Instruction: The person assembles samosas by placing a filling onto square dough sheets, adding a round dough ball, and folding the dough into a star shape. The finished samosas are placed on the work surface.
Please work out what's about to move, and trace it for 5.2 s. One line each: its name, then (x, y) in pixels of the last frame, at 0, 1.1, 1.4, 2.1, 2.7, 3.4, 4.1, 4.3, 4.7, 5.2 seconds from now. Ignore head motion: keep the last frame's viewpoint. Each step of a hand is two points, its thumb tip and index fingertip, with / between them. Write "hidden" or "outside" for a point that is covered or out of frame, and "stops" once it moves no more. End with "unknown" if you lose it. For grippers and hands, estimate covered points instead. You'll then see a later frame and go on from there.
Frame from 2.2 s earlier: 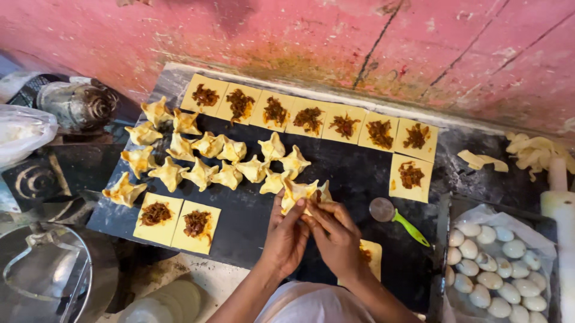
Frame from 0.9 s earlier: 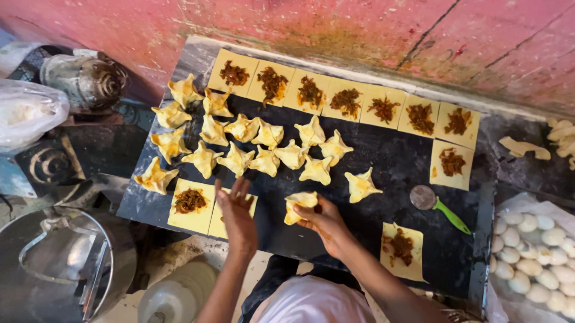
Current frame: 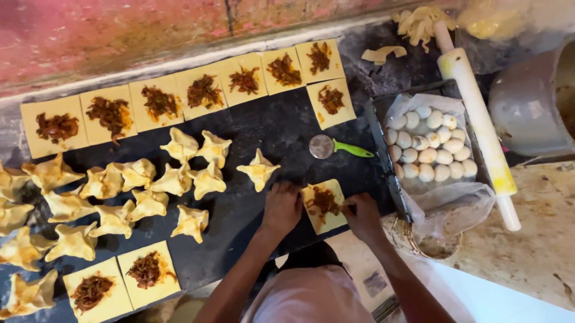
dough square with filling: (324, 205) (326, 181) (333, 171) (360, 180) (337, 171) (327, 172) (368, 169) (379, 170) (366, 165) (376, 172)
left hand: (300, 196)/(299, 189) (288, 163)/(322, 153) (291, 168)/(324, 140) (325, 169)/(331, 159) (265, 174)/(315, 146) (280, 170)/(312, 153) (337, 153)/(359, 151) (349, 151)/(374, 152) (359, 155)/(361, 153) (370, 162)/(372, 161)
right hand: (342, 207)/(347, 205) (346, 153)/(342, 134) (344, 171)/(339, 169) (373, 160)/(370, 158) (535, 100)/(561, 83) (526, 118)/(538, 107) (493, 121)/(482, 111) (383, 165)/(377, 157) (379, 162)/(376, 151) (405, 162)/(402, 157)

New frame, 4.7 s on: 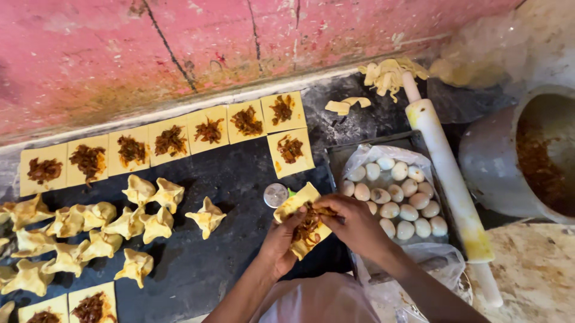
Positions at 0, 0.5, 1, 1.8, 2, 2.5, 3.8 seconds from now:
dough square with filling: (305, 222) (320, 228) (293, 214) (277, 219) (280, 225) (275, 235) (198, 269)
peeled boiled egg: (380, 196) (380, 196) (380, 196) (384, 188) (377, 193) (283, 221) (198, 254)
left hand: (304, 209)/(309, 206) (319, 216)/(325, 214) (269, 196)/(290, 192) (242, 209)/(274, 202) (246, 215)/(275, 208) (252, 220)/(279, 214) (203, 256)/(207, 234)
right hand: (321, 218)/(318, 207) (354, 218)/(351, 213) outside (372, 194)/(379, 180) (367, 194)/(370, 184) (270, 232)/(279, 207) (210, 248)/(195, 239)

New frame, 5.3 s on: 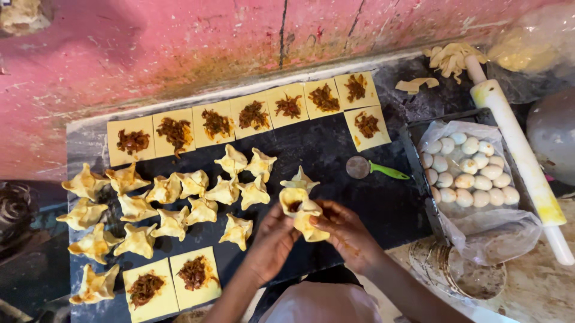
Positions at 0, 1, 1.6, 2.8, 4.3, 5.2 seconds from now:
dough square with filling: (304, 214) (302, 230) (315, 221) (371, 188) (366, 179) (290, 144)
left hand: (296, 216)/(298, 196) (301, 221)/(304, 204) (309, 225)/(313, 203) (358, 186)/(349, 177) (360, 186)/(347, 169) (223, 259)/(205, 249)
right hand: (314, 222)/(309, 206) (309, 231)/(301, 215) (323, 240)/(322, 229) (392, 192)/(387, 170) (372, 196)/(370, 183) (282, 148)/(287, 134)

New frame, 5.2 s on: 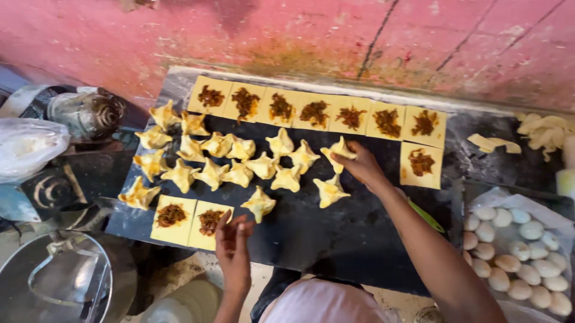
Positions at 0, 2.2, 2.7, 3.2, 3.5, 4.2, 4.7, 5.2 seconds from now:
dough square with filling: (420, 164) (420, 164) (420, 164) (416, 176) (410, 179) (418, 241) (409, 245) (417, 255)
peeled boiled egg: (500, 280) (500, 280) (500, 280) (500, 280) (500, 280) (494, 288) (434, 248) (431, 255)
right hand: (331, 155)/(341, 145) outside outside (464, 258)/(482, 240) (428, 249)/(434, 232) (480, 297)/(485, 275) (406, 263)/(428, 235) (417, 272)/(435, 244)

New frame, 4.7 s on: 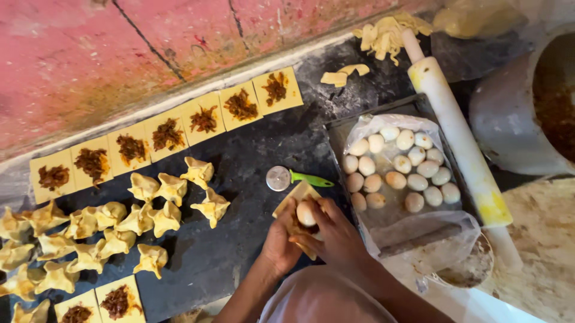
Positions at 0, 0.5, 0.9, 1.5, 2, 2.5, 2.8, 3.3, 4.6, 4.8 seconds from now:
dough square with filling: (299, 215) (302, 226) (315, 234) (297, 217) (294, 210) (292, 198) (296, 200) (275, 211) (157, 266) (131, 276)
peeled boiled egg: (306, 214) (307, 223) (316, 225) hidden hidden hidden hidden hidden hidden hidden
left hand: (292, 200)/(311, 200) (311, 227)/(312, 208) (321, 234)/(321, 212) (298, 210)/(300, 188) (281, 203)/(292, 185) (298, 205)/(293, 184) (304, 213)/(302, 189) (277, 206)/(282, 187) (188, 254)/(186, 228) (164, 261)/(155, 239)
right hand: (301, 234)/(308, 198) (313, 238)/(316, 203) (325, 209)/(325, 201) (312, 248)/(303, 229) (309, 214)/(303, 191) (309, 204)/(307, 194) (307, 183)/(304, 178) (288, 230)/(278, 205) (211, 246)/(208, 239) (188, 245)/(178, 231)

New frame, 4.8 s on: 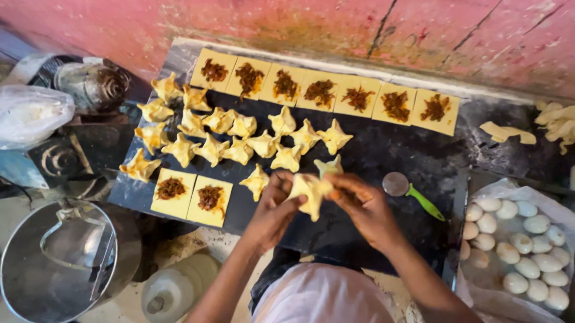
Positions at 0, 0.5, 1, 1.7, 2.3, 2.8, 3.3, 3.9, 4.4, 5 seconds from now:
dough square with filling: (310, 193) (273, 196) (273, 180) (279, 181) (306, 201) (305, 189) stops
dough square with filling: (209, 200) (209, 200) (209, 200) (209, 200) (209, 200) (209, 200) (209, 200) (214, 205) (217, 211) (269, 222)
left hand: (303, 196)/(299, 174) (276, 199)/(279, 179) (279, 192)/(272, 172) (285, 190)/(286, 171) (246, 190)/(246, 178) (241, 184)/(242, 176) (193, 182)/(197, 175) (205, 194)/(204, 189) (203, 203)/(208, 200) (228, 210)/(253, 200)
right hand: (332, 196)/(328, 180) (297, 208)/(287, 196) (289, 205)/(287, 190) (296, 203)/(291, 190) (306, 207)/(310, 197) (335, 225)/(342, 212) (357, 235)/(362, 223) (334, 236)/(339, 222) (282, 228)/(286, 212) (293, 214)/(290, 206)

